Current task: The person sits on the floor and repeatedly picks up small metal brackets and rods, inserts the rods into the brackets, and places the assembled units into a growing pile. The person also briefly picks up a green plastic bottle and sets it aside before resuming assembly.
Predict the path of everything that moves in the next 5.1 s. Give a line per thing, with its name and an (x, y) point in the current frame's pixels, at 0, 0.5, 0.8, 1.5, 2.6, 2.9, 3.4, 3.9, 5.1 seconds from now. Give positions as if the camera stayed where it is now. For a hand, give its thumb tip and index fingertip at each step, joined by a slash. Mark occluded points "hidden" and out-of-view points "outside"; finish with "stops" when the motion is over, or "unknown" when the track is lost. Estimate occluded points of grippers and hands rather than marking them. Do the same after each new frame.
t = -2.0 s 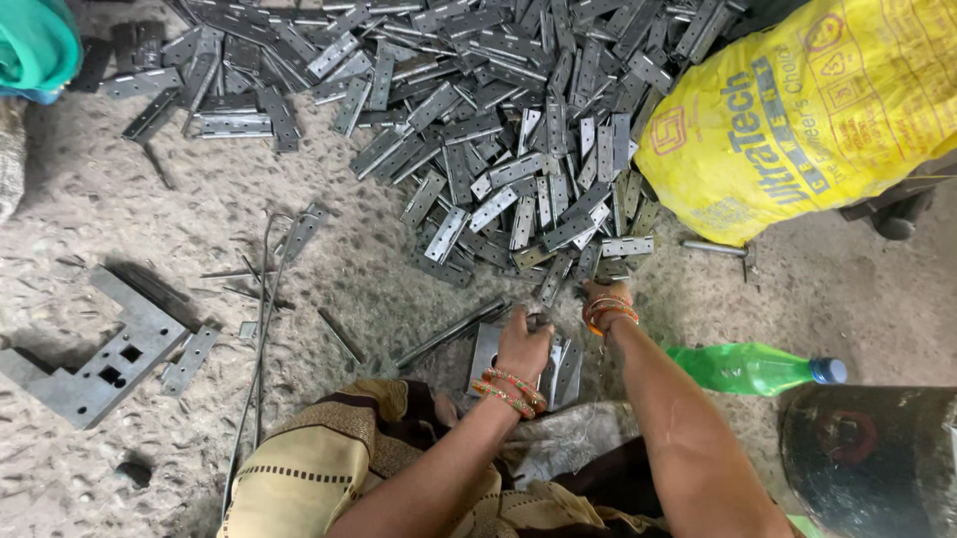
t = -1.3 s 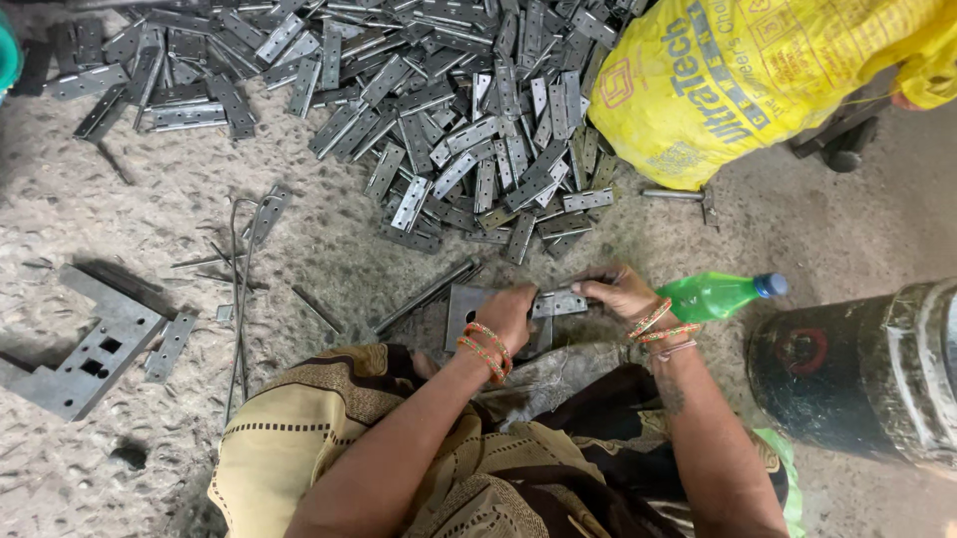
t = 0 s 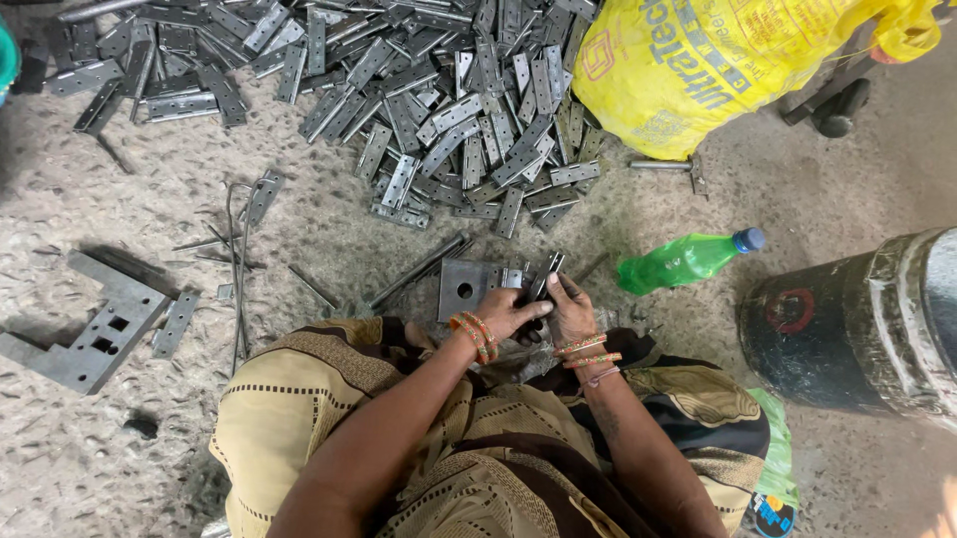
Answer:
metal hinge: (543, 284) (552, 280) (550, 277) (521, 280) hidden hidden hidden hidden hidden
left hand: (548, 305)/(539, 312) (547, 296)/(527, 308) (547, 292)/(544, 304) (495, 313)/(495, 310) (517, 249)/(511, 249) (520, 256)/(503, 256) (528, 261)/(516, 251) (480, 249)/(474, 220) (534, 293)/(525, 276)
right hand: (553, 269)/(540, 271) (564, 268)/(552, 269) (570, 268)/(561, 262) (555, 220)/(560, 213) (474, 239)/(479, 232) (557, 191)/(565, 184) (539, 220)/(531, 203) (564, 249)/(561, 242) (558, 277)/(552, 275)

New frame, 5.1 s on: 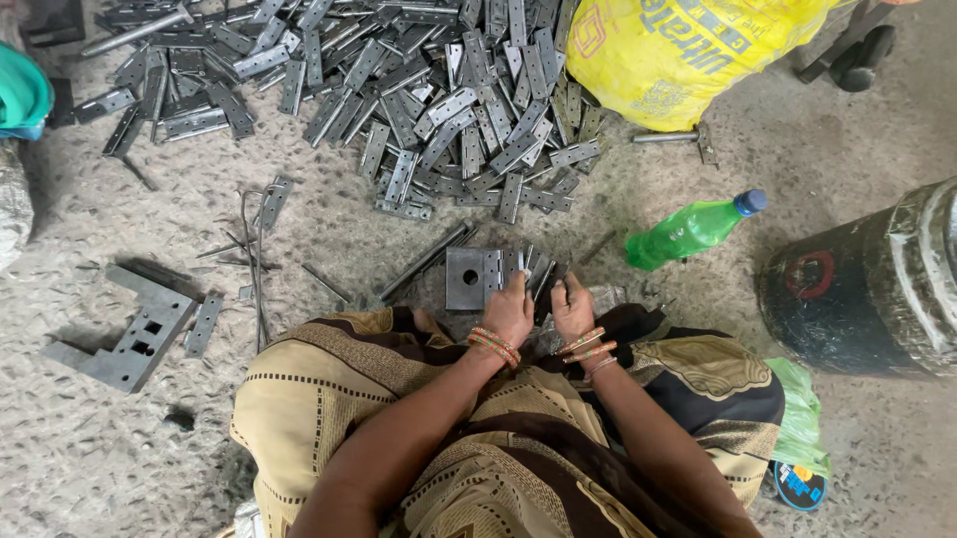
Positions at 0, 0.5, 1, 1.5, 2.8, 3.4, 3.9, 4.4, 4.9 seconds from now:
stack of metal hinges: (534, 279) (516, 272) (522, 268) (521, 255) (529, 268) hidden hidden hidden (530, 251)
left hand: (534, 286)/(524, 270) (500, 272)/(492, 262) (503, 290)/(507, 274) (507, 253)/(484, 232) (484, 221)/(473, 212) (501, 260)/(488, 251) (547, 251)/(531, 251) (540, 280)/(534, 252) (530, 277)/(529, 263)
right hand: (554, 268)/(549, 266) (555, 259)/(545, 252) (568, 210)/(571, 202) (555, 173)/(567, 170) (562, 242)/(559, 240) (534, 224)/(533, 221) (538, 225)/(535, 221) (553, 232)/(549, 225) (549, 245)/(544, 241)

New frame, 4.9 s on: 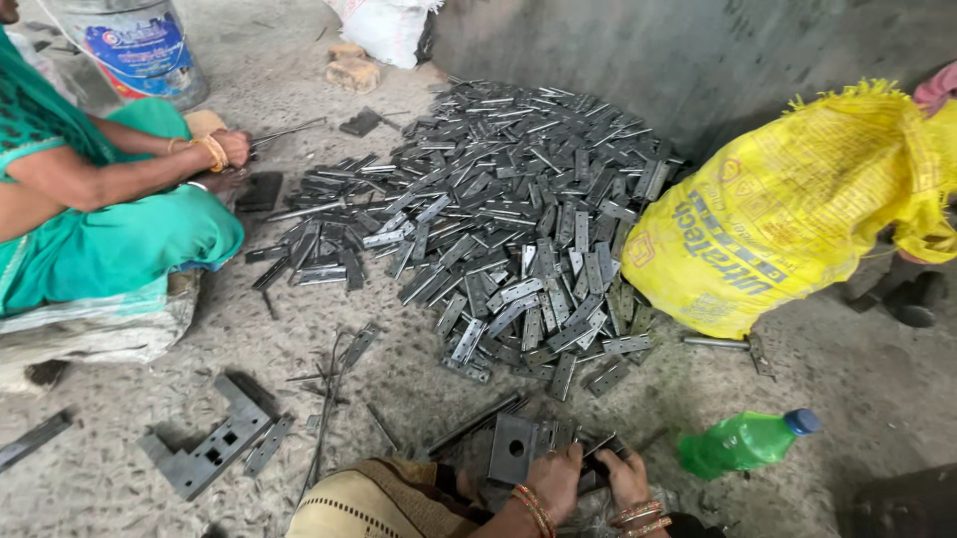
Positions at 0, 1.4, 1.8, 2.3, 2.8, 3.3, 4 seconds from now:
stack of metal hinges: (576, 444) (567, 461) (576, 450) (587, 447) (605, 445) (610, 456) outside
left hand: (573, 473)/(574, 457) (535, 469)/(523, 468) (567, 466)/(549, 462) (587, 476)/(570, 451) (599, 463)/(592, 450) (572, 434)/(572, 436) (565, 470)/(552, 468)
right hand: (596, 441)/(591, 436) (600, 428)/(591, 432) (600, 419)/(587, 443) (569, 440)/(600, 471) (592, 439)/(617, 455) (626, 438)/(615, 450) outside

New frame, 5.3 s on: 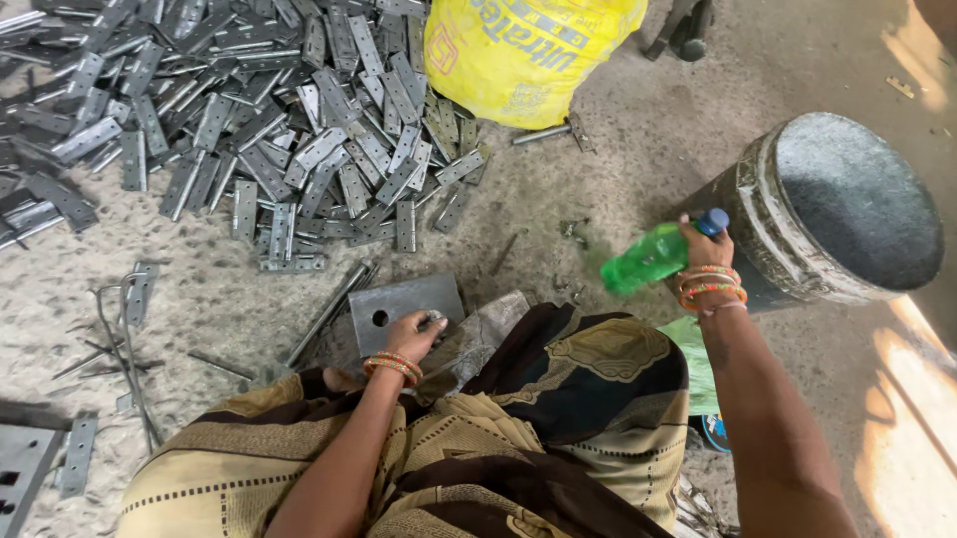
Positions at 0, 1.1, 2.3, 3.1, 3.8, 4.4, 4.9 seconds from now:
long steel bolt: (329, 314) (329, 314) (329, 314) (329, 314) (347, 287) (366, 148) (373, 226)
metal hinge: (450, 208) (450, 208) (439, 233) (456, 270) (426, 258) (418, 277) (420, 282)
left hand: (446, 317)/(438, 314) (443, 307)/(428, 292) (457, 227)/(442, 227) (471, 292)/(433, 275) (319, 313)/(305, 309) (387, 218)/(371, 208) (381, 263)/(369, 269)
right hand: (675, 208)/(687, 211) (522, 206)/(537, 190) (497, 225)/(506, 211) (453, 264)/(456, 255) (434, 264)/(425, 234) (437, 260)/(433, 251) (436, 277)/(434, 252)

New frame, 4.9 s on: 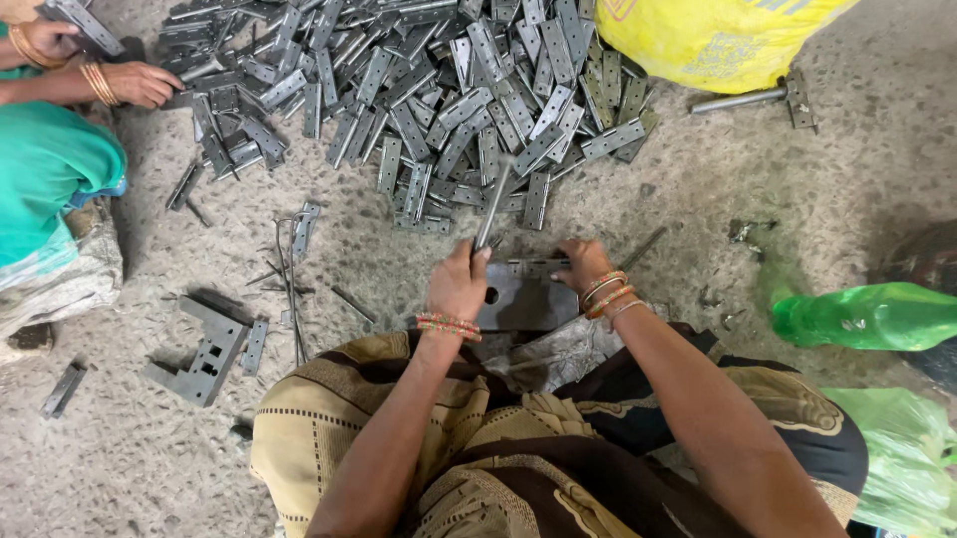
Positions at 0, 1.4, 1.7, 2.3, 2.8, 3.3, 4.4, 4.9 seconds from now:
long steel bolt: (492, 206) (522, 282) (504, 272) (542, 297) (516, 292) (523, 259) (356, 300) (366, 310)
metal hinge: (535, 267) (542, 310) (532, 296) (573, 293) (584, 285) (575, 263) (639, 229) hidden
left hand: (486, 255)/(474, 258) (512, 319)/(503, 331) (504, 298)/(494, 311) (516, 335)/(503, 331) (504, 322)/(491, 329) (506, 319)/(493, 309) (426, 326)/(417, 328) (451, 267)/(438, 261)
right hand: (548, 272)/(551, 245) (550, 286)/(568, 237) (544, 313)/(529, 274) (579, 283)/(602, 270) (584, 274)/(596, 260) (574, 257)/(584, 239) (663, 217)/(669, 226) unknown

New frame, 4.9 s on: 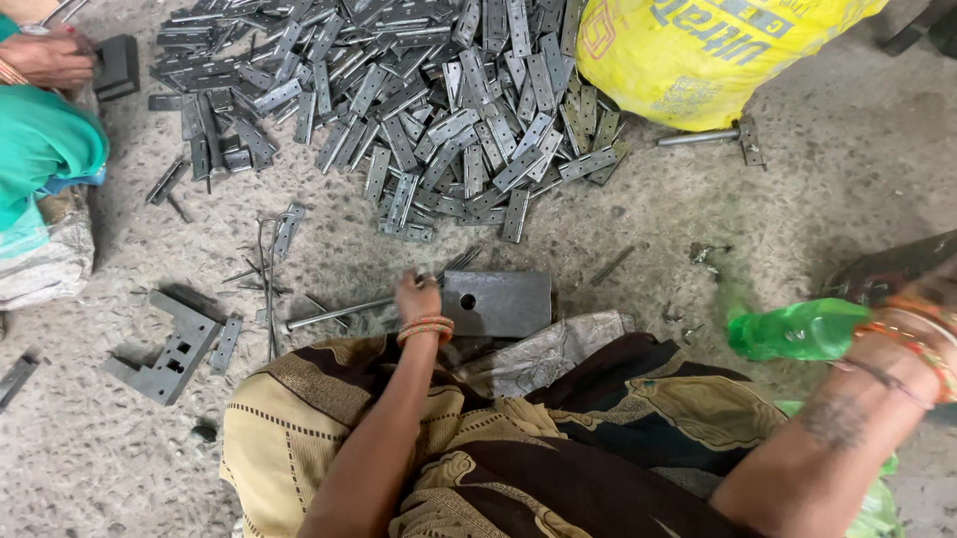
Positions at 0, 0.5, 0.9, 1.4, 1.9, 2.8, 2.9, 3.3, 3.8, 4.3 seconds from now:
metal hinge: (514, 215) (520, 203) (512, 232) (500, 267) (542, 270) (586, 240) (585, 240) (593, 238) (565, 258) (557, 276)
metal hinge: (474, 172) (474, 172) (474, 172) (474, 172) (474, 172) (474, 172) (474, 172) (486, 237) (486, 260) (531, 274)
left hand: (432, 270)/(419, 264) (529, 226)/(509, 204) (529, 221)/(521, 220) (499, 287)/(486, 276) (538, 291)/(523, 279) (487, 196)/(489, 180) (487, 198)/(490, 181) (486, 228)/(486, 232) (489, 279)/(478, 268) (526, 292)/(513, 279)

